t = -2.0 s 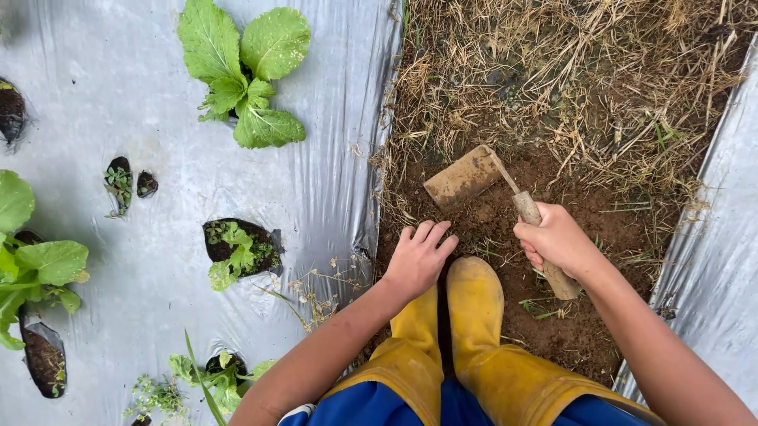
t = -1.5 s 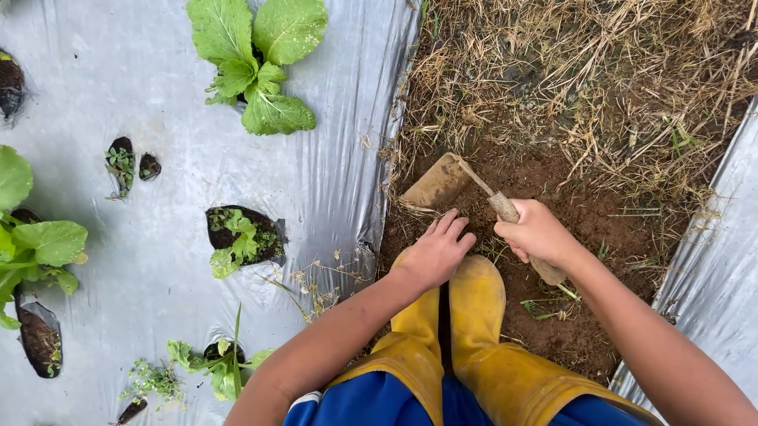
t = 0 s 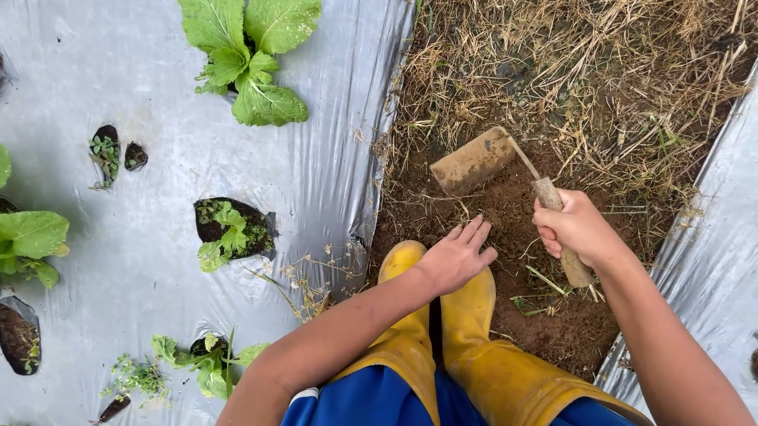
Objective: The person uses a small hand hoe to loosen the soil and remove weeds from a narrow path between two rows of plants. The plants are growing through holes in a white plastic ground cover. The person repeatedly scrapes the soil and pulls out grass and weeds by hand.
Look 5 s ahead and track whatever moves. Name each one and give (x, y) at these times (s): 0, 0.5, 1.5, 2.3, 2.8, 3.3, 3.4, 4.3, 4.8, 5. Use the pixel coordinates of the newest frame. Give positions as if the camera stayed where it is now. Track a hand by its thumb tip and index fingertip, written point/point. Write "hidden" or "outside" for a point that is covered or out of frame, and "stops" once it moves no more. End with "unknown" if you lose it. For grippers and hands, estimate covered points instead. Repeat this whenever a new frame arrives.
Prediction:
small hand hoe with wooden handle: (523, 159) (555, 149) (512, 162) (479, 179) (553, 156) (515, 170) (509, 189) (608, 188) (580, 213) (611, 256)
left hand: (473, 260)/(484, 254) (474, 263)/(484, 257) (477, 261)/(481, 255) (478, 261)/(486, 257) (486, 260)/(492, 254) (497, 263)/(496, 260) (495, 261)/(494, 258) (505, 268)/(518, 263) (498, 276)/(517, 272) (519, 286)/(538, 283)
right hand: (539, 221)/(539, 225) (542, 213)/(545, 211) (530, 225)/(536, 228) (499, 227)/(500, 229) (542, 221)/(543, 220) (522, 231)/(527, 234) (527, 241)/(529, 246) (593, 252)/(599, 252) (574, 276)/(576, 269) (588, 312)/(590, 305)

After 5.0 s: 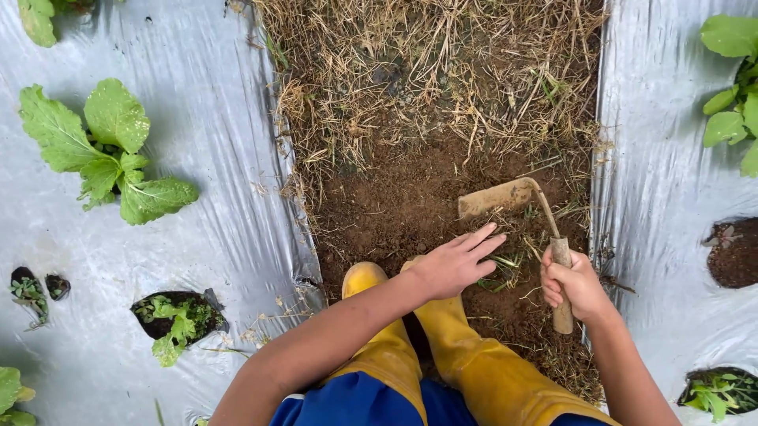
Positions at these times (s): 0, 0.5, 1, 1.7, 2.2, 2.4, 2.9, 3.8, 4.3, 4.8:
small hand hoe with wooden handle: (548, 213) (526, 157) (562, 232) (556, 217) (555, 219) (529, 196) (411, 164) (387, 92) (359, 112) (359, 133)
left hand: (470, 273)/(484, 266) (473, 265)/(492, 256) (492, 261)/(518, 242) (467, 239)/(489, 231) (464, 265)/(486, 252) (450, 266)/(470, 252) (306, 202)/(298, 167) (303, 217)/(305, 211) (309, 220)/(309, 216) (328, 221)/(328, 222)
right hand: (545, 274)/(545, 267) (512, 219)/(515, 213) (540, 290)/(545, 287) (525, 275)/(531, 275) (521, 274)/(528, 273) (500, 253)/(506, 250) (412, 217)/(415, 218) (378, 140)/(379, 150) (363, 157)/(366, 165) (368, 176)/(370, 182)

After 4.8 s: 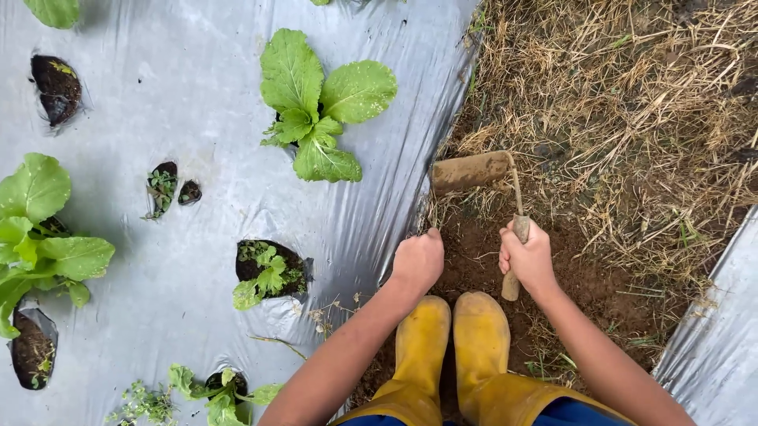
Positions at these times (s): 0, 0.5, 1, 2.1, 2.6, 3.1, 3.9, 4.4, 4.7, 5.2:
small hand hoe with wooden handle: (518, 193) (516, 204) (520, 200) (546, 191) (547, 202) (536, 225) (548, 221) (533, 225) (570, 209) (552, 202)
left hand: (433, 247)/(432, 247) (436, 252)/(432, 250) (437, 255)/(432, 253) (439, 259)/(439, 258) (452, 249)/(450, 247) (452, 255)/(450, 255) (456, 256)/(452, 257) (453, 254)/(450, 258) stops
right hand: (505, 232)/(505, 237) (504, 245)/(506, 251) (511, 242)/(512, 250) (520, 233)/(520, 241) (524, 243)/(525, 250) (515, 264)/(516, 271) (520, 256)/(522, 263) (507, 260)/(509, 268) (533, 243)/(535, 249) (520, 239)/(523, 245)

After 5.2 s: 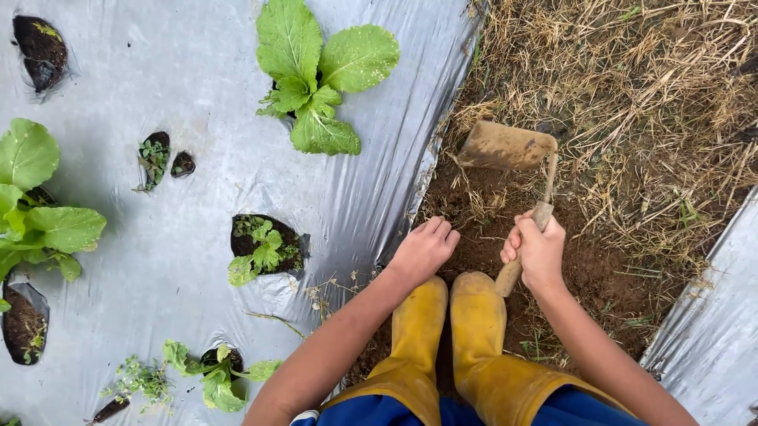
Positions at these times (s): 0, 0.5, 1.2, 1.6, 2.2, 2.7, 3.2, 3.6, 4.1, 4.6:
small hand hoe with wooden handle: (551, 179) (513, 189) (494, 196) (494, 195) (467, 211) (498, 194) (553, 197) (586, 217) (559, 221) (531, 214)
left hand: (449, 232)/(446, 241) (454, 249)/(450, 254) (459, 268)/(459, 268) (464, 277)/(474, 272) (467, 279)/(478, 275) (475, 279)/(479, 271) (444, 257)/(445, 236) (466, 259)/(477, 235) (460, 256)/(475, 236) (454, 253)/(475, 242)
right hand: (518, 217)/(520, 223) (499, 231)/(501, 237) (500, 243)/(502, 246) (498, 244)/(500, 249) (484, 253)/(488, 258) (509, 241)/(509, 244) (534, 240)/(536, 246) (553, 250)/(553, 256) (532, 259)/(532, 265) (518, 256)/(520, 264)

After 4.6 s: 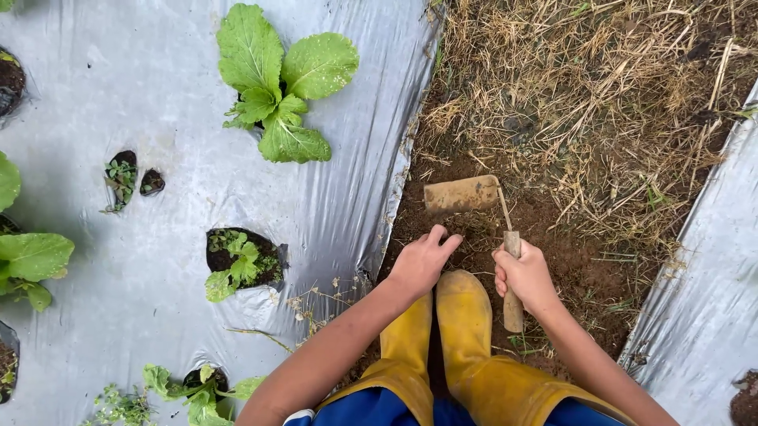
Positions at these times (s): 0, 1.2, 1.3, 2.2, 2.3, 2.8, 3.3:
small hand hoe with wooden handle: (505, 209) (587, 282) (590, 299) (605, 299) (608, 306) (614, 315) (627, 309)
left hand: (435, 254)/(454, 242) (522, 289)/(560, 294) (534, 296)/(569, 301) (530, 293)/(548, 295) (535, 297)/(556, 296) (535, 291)/(561, 288) (530, 297)/(551, 291)
right hand: (496, 252)/(498, 260) (567, 323)/(566, 324) (564, 337)/(565, 339) (568, 332)/(571, 335) (571, 337)/(572, 339) (573, 341)/(576, 346) (584, 335)/(586, 343)

